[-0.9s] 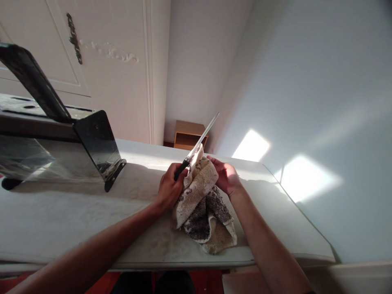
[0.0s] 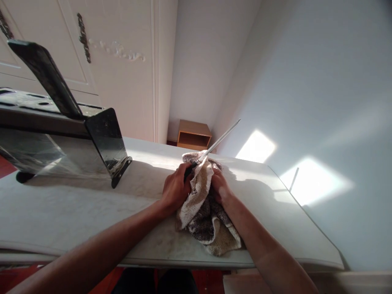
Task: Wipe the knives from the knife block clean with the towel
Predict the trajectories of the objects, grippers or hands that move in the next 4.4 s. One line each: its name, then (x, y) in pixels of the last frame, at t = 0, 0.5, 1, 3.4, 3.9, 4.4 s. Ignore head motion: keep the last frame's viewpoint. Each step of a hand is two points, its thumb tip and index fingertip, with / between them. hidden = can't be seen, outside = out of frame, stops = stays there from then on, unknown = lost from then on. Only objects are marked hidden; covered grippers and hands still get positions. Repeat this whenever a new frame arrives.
black-handled honing steel: (207, 153) (211, 158) (226, 158) (211, 166) (197, 148) (200, 150)
brown and cream patterned towel: (205, 207) (208, 193) hidden (240, 188) hidden hidden
left hand: (192, 174)/(191, 166) (194, 175)/(193, 171) (198, 182)/(197, 178) (187, 167)/(187, 165) (178, 159)/(174, 157) (190, 164)/(185, 169)
right hand: (198, 173)/(198, 173) (208, 169)/(208, 167) unknown

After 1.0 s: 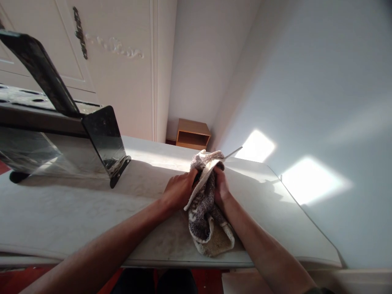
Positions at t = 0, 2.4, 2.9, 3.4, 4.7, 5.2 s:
black-handled honing steel: (226, 158) (211, 166) (197, 148) (200, 150) (210, 150) (219, 158)
brown and cream patterned towel: hidden (240, 188) hidden hidden (201, 198) (204, 196)
left hand: (198, 182)/(197, 178) (187, 167)/(187, 165) (178, 158)/(174, 157) (190, 164)/(185, 168) (192, 166)/(189, 171) (194, 171)/(189, 183)

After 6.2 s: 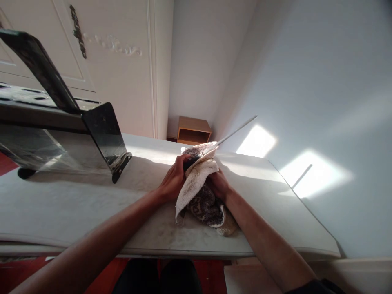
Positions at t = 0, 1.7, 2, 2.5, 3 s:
black-handled honing steel: (216, 145) (229, 138) (227, 142) (221, 142) (224, 148)
left hand: (195, 178)/(189, 156) (197, 171)/(197, 165) (196, 175)/(200, 168) (198, 169)/(197, 167) (195, 161)/(193, 167)

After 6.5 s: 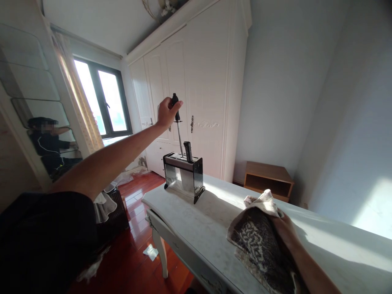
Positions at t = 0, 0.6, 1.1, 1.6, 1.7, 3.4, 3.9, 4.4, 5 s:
black-handled honing steel: (178, 127) (179, 133) (181, 155) (181, 154) (182, 154) hidden (188, 155) (215, 160) (290, 170)
brown and cream patterned towel: (260, 239) (259, 239) (259, 238) (259, 240) (259, 240) outside outside outside outside
metal knife block with cleaver: (183, 176) (183, 176) (183, 176) (183, 176) (183, 176) hidden (186, 175) (213, 183) (279, 198)
left hand: (182, 103)/(174, 108) (183, 111)/(175, 115) (184, 145)/(177, 146) (185, 146)/(179, 146) (181, 145)/(177, 144) unknown
right hand: (265, 210)/(263, 210) (264, 211)/(262, 209) (265, 211)/(264, 211) (264, 210)/(262, 209) (264, 210)/(262, 208) outside outside unknown

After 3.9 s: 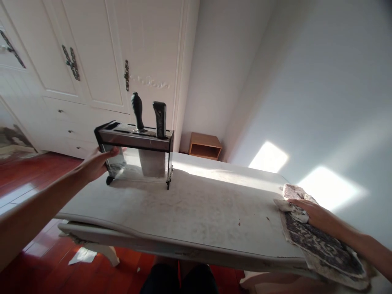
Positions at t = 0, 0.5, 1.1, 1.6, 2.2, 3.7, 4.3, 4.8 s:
black-handled honing steel: (140, 123) (189, 132) (257, 139) (283, 142) (291, 142) (283, 141) stops
brown and cream patterned towel: (314, 233) (322, 234) (335, 236) (341, 235) (339, 231) (315, 223) stops
metal knife block with cleaver: (138, 156) (182, 161) (240, 164) (266, 166) (274, 166) (268, 163) stops
left hand: (124, 150)/(123, 143) (168, 155)/(163, 150) (230, 159)/(222, 150) (257, 160)/(241, 147) (264, 164)/(248, 151) (219, 182)/(213, 189) stops

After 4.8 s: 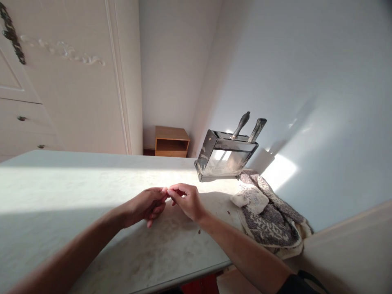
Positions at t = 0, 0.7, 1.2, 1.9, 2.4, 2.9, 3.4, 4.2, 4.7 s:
left hand: (170, 190)/(163, 201) (172, 194)/(162, 206) (167, 196)/(160, 204) (171, 195)/(163, 208) (168, 194)/(163, 206) (170, 196)/(163, 207) (170, 196)/(163, 206) (168, 198)/(165, 201) (162, 195)/(155, 194)
right hand: (168, 192)/(167, 194) (169, 197)/(170, 200) (167, 193)/(164, 193) (171, 192)/(167, 198) (171, 191)/(168, 196) (171, 193)/(170, 198) (172, 195)/(172, 197) (182, 182)/(185, 188) (178, 184)/(181, 186)

